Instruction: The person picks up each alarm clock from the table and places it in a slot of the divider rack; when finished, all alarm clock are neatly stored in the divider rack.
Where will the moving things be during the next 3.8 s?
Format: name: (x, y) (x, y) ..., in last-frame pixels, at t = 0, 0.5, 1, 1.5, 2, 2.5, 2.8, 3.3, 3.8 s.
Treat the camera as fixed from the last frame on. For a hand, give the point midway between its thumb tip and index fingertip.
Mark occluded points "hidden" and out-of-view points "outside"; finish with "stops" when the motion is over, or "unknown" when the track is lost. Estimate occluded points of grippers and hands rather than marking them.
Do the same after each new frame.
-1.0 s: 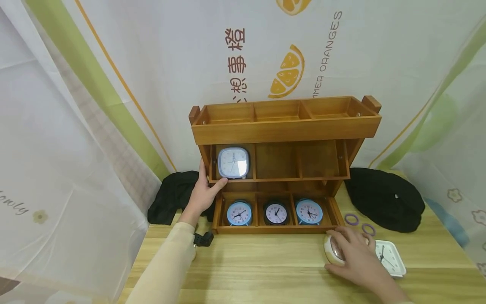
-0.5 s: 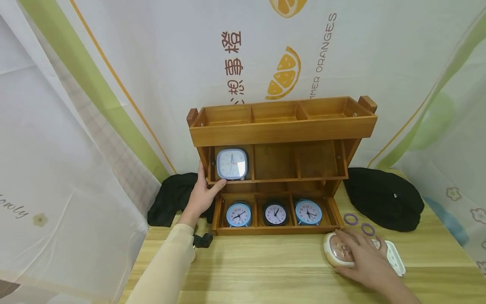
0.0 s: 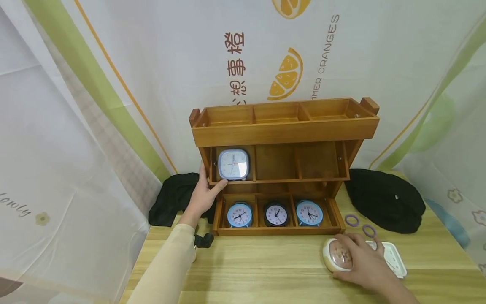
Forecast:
cream alarm clock with pink face: (339, 255) (335, 250) (323, 221) (305, 195) (283, 170) (278, 162) stops
right hand: (334, 258) (330, 252) (318, 224) (299, 199) (278, 173) (272, 165) stops

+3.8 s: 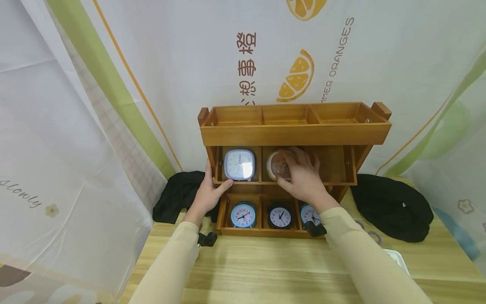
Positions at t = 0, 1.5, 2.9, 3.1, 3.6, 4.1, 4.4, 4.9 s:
white square alarm clock: (396, 259) (396, 259) (388, 264) (385, 256) (369, 217) (351, 189) (338, 177) (328, 168)
right hand: (279, 165) (338, 229) (382, 263) (379, 256) (363, 218) (344, 192) (331, 180) (324, 171)

